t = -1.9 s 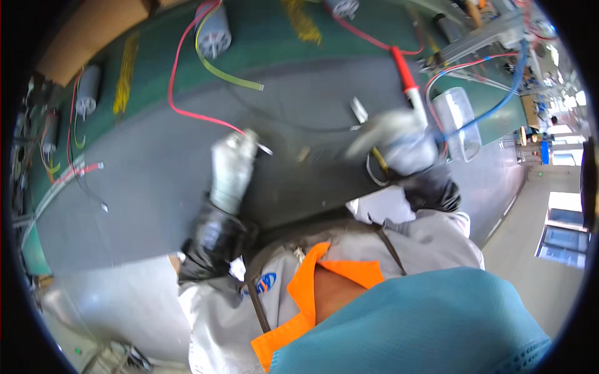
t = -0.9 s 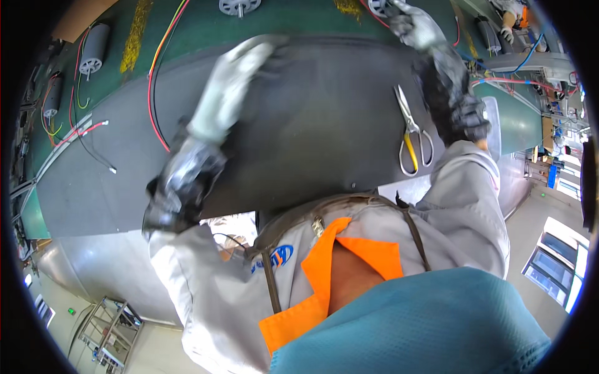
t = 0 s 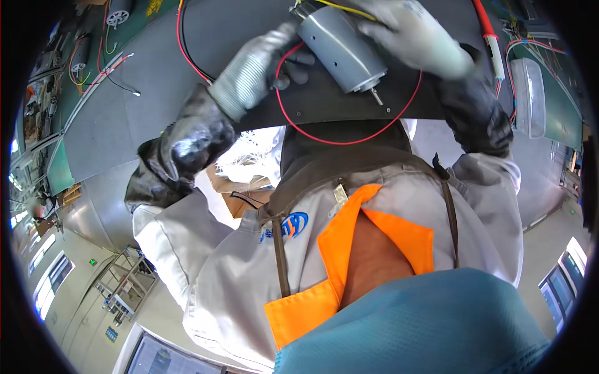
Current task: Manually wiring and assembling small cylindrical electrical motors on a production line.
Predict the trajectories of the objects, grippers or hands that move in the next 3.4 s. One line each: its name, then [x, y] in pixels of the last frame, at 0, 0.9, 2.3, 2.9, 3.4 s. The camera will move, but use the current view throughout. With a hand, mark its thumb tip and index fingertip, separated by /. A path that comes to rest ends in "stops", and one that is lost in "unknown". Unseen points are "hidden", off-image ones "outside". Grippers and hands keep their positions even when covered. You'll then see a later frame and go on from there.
grey cylindrical motor with wires: [341, 49] [389, 65] [351, 64] [374, 52] [387, 50]
left hand: [292, 34]/[308, 41] [363, 25]/[354, 21] [337, 36]/[340, 45] [356, 33]/[356, 33] [363, 35]/[365, 35]
right hand: [360, 27]/outside [534, 94]/[531, 83] [369, 69]/[369, 53] [383, 26]/[377, 7] [402, 26]/[396, 6]

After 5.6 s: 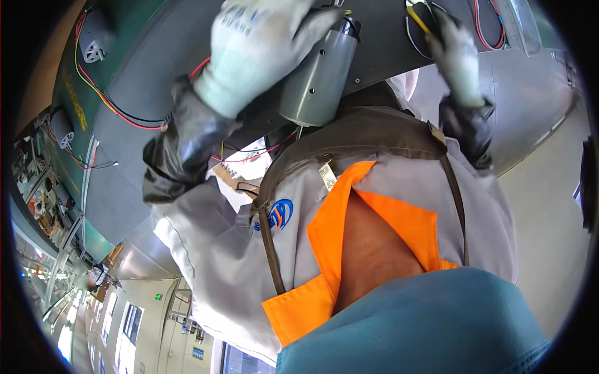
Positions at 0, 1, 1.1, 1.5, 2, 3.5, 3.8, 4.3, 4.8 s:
blue test lead with clip: hidden hidden hidden hidden hidden [441, 7] [423, 20] [442, 17] [415, 9]
yellow-handled scissors: [418, 11] [424, 35] [403, 30] [388, 30] [361, 26] outside stops
grey cylindrical motor with wires: [320, 72] [312, 74] [311, 73] [300, 80] [292, 76] hidden hidden hidden hidden
left hand: [335, 22]/outside outside outside outside [334, 117]/[300, 45] [236, 61]/[235, 37] outside outside [280, 80]/[288, 72]
right hand: [438, 32]/[440, 10] [443, 51]/[395, 13] [428, 34]/[388, 13] [385, 53]/[387, 27] [367, 36]/[353, 11] [360, 36]/[350, 39] [341, 42]/[332, 43] [326, 40]/[316, 37] [305, 16]/[282, 1]

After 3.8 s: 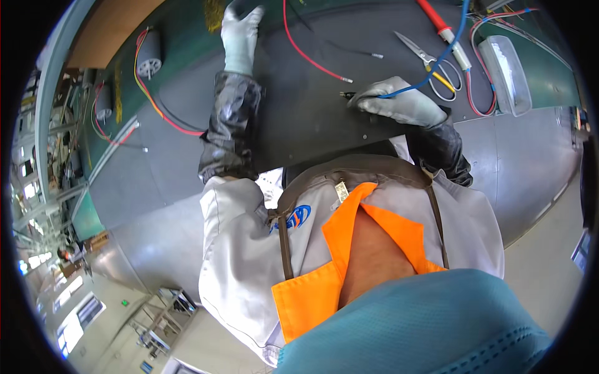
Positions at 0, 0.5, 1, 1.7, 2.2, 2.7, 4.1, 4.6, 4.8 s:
red and white test probe: [445, 32] [445, 32] [445, 32] [445, 32] [445, 32] [434, 30] [427, 36] stops
blue test lead with clip: [412, 88] [418, 83] [403, 80] [398, 86] [384, 91] [368, 75] outside stops
left hand: [244, 6]/[250, 4] [287, 34]/[297, 32] [312, 126]/[319, 123] [272, 49]/[295, 46] [286, 65]/[304, 58] [281, 63]/[299, 59] [256, 52]/[262, 59] [277, 47]/[278, 26] [235, 57]/[227, 42]
right hand: [361, 106]/[355, 106] [351, 102]/[345, 100] [341, 81]/[328, 67] [328, 69]/[326, 39] [315, 76]/[311, 50] [440, 50]/[441, 29] [333, 73]/[325, 66] outside outside

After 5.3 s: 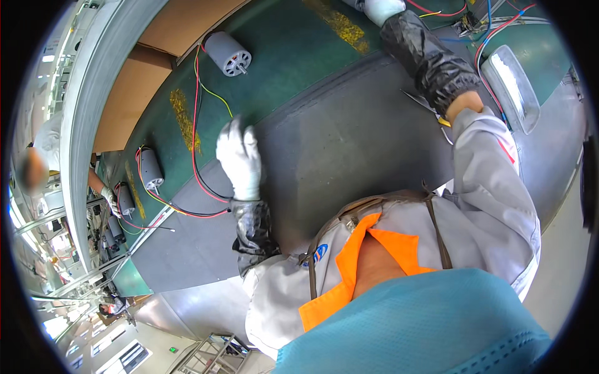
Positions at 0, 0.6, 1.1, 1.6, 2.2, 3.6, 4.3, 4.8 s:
grey cylindrical motor with wires: [356, 4] [343, 117] [338, 142] [334, 163] [364, 171] [359, 180] [375, 178] [382, 171]
white cable tie: hidden hidden hidden hidden hidden [358, 134] [378, 133] [377, 121]
left hand: [249, 129]/[238, 119] [330, 81]/[322, 58] [280, 166]/[294, 166] [288, 133]/[285, 138] [326, 141]/[318, 143] [337, 135]/[339, 130] [368, 130]/[366, 122] [367, 136]/[359, 121]
right hand: [360, 4]/outside [359, 136]/[352, 100] [320, 205]/[311, 198] [484, 65]/[479, 65] [518, 60]/[516, 61] [359, 123]/[350, 110] [379, 124]/[372, 118] [387, 80]/[393, 86]

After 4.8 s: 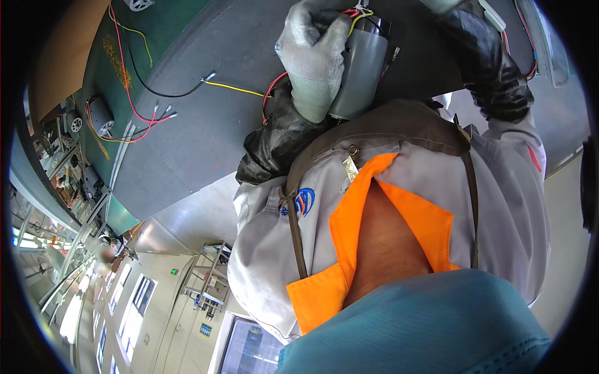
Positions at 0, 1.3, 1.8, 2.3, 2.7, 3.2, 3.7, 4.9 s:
blue test lead with clip: hidden hidden hidden hidden hidden hidden [443, 24] [478, 60]
yellow-handled scissors: hidden [479, 26] [475, 57] [455, 37] [435, 22] stops
grey cylindrical motor with wires: [359, 67] [376, 67] [373, 68] [368, 70] [362, 40] outside stops
white cable tie: [360, 6] outside [351, 24] [304, 59] [301, 49] [298, 36] stops
left hand: [340, 18]/outside [401, 11]/outside outside [276, 4]/outside [360, 31]/outside [231, 9]/outside [314, 176]/[316, 176] outside
right hand: outside [483, 41]/[483, 21] [468, 71]/[453, 38] [447, 52]/[451, 20] [377, 25]/[370, 20] outside [398, 56]/[388, 57] [415, 21]/outside

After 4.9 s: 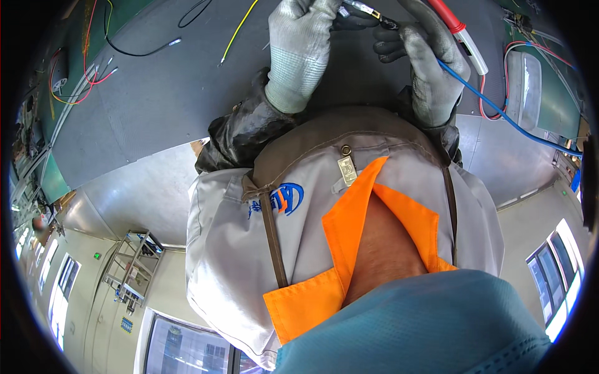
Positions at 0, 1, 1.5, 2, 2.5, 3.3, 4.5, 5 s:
red and white test probe: [459, 31] [459, 31] [459, 31] [459, 31] outside [468, 5] [476, 11] [476, 11]
blue test lead with clip: [461, 80] [454, 91] [454, 89] [462, 74] [420, 56] [446, 45] outside hidden
white cable tie: [266, 46] [266, 46] [266, 46] [266, 46] [266, 46] [266, 46] [266, 46] [238, 39]
left hand: outside outside/[358, 3] [352, 10]/[359, 9] [333, 15]/[338, 20] [317, 26]/[335, 18] [306, 13]/[332, 12] [128, 77]/[103, 85] unknown
right hand: [408, 36]/[405, 3] [402, 41]/[407, 8] [408, 43]/[409, 10] [402, 39]/[402, 2] outside [470, 31]/[478, 9] [383, 12]/outside [278, 50]/[258, 24]

